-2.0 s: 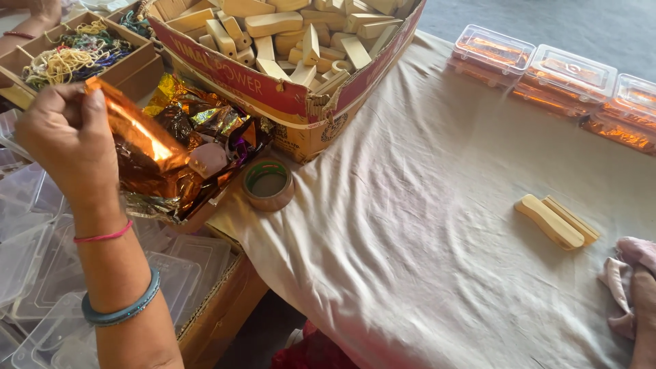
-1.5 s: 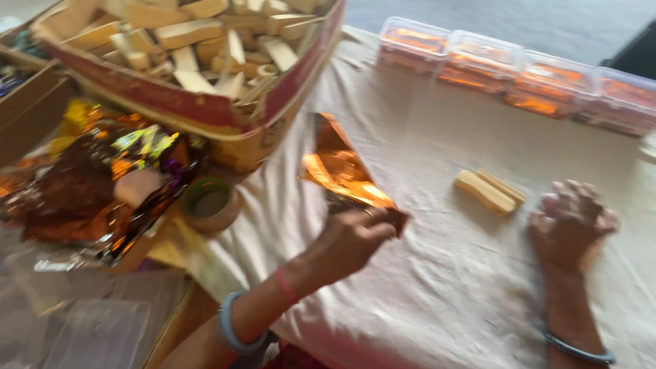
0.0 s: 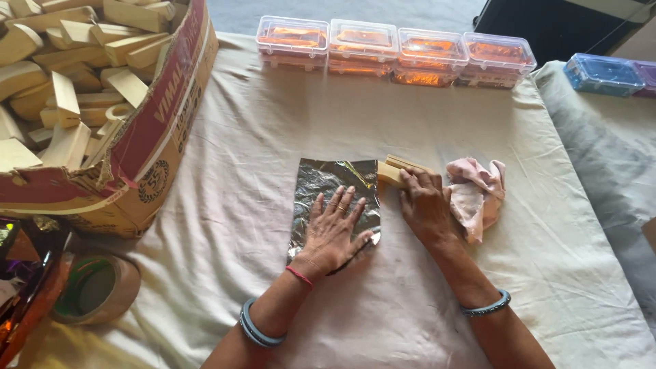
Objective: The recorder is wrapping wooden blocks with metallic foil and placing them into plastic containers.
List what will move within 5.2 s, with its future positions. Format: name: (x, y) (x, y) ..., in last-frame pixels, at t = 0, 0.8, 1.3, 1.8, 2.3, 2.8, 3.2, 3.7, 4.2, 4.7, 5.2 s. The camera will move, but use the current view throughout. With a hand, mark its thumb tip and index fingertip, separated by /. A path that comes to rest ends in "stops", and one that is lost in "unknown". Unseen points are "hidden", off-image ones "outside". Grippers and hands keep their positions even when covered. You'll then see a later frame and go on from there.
orange and silver foil sheet: (334, 205) (338, 220) (341, 225) (342, 224) (342, 220) (344, 223) (344, 229) (341, 220) (334, 215) (346, 222) (347, 220)
curved wooden block: (396, 175) (340, 184) (339, 190) (342, 194) (342, 196) (345, 196) (342, 200) hidden hidden hidden hidden
left hand: (371, 233)/(361, 197) (372, 243)/(361, 208) (361, 219)/(347, 213) (321, 196)/(314, 171) (328, 202)/(319, 178) (327, 204)/(321, 182) (324, 200)/(320, 153) (310, 193)/(311, 190) (291, 197)/(292, 199) (333, 204)/(328, 189) (332, 207)/(327, 188)
right hand: (401, 191)/(403, 168) (352, 193)/(350, 171) (350, 203)/(348, 180) (359, 183)/(366, 162) (359, 183)/(365, 155) (352, 180)/(358, 170) (362, 197)/(361, 193) (366, 205)/(360, 197) (367, 217)/(360, 207) (365, 218)/(360, 208) (361, 207)/(362, 190)

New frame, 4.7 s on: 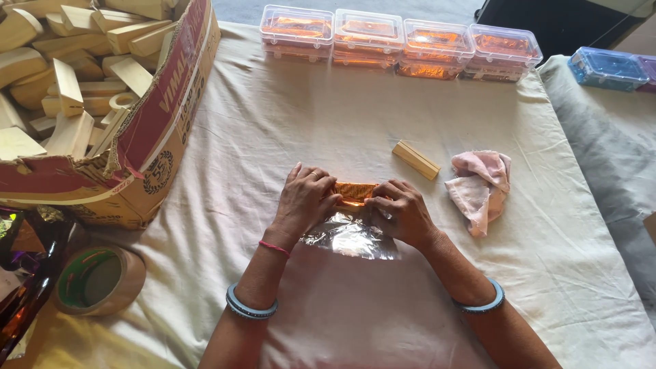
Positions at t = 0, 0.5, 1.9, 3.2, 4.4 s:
left hand: (338, 197)/(334, 181) (337, 200)/(333, 181) (335, 201)/(331, 180) (317, 204)/(319, 162) (333, 198)/(334, 172)
right hand: (372, 211)/(367, 201) (368, 200)/(368, 183) (389, 188)/(388, 183) (371, 202)/(372, 178) (378, 197)/(379, 180)

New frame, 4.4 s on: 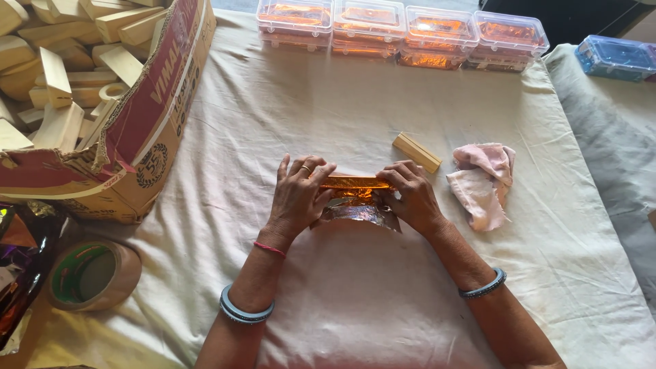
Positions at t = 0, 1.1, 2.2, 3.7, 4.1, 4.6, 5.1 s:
orange and silver foil sheet: (357, 200) (357, 196) (353, 194) (352, 196) (353, 199) (355, 201) (433, 135)
left hand: (333, 192)/(334, 166) (335, 195)/(331, 163) (325, 192)/(325, 162) (328, 197)/(330, 168) (328, 205)/(328, 186) (325, 210)/(322, 192) (327, 207)/(326, 193)
right hand: (379, 192)/(380, 175) (375, 194)/(376, 168) (381, 194)/(380, 174) (367, 209)/(370, 187) (366, 216)/(374, 193) (378, 212)/(379, 195) (441, 150)/(441, 141)

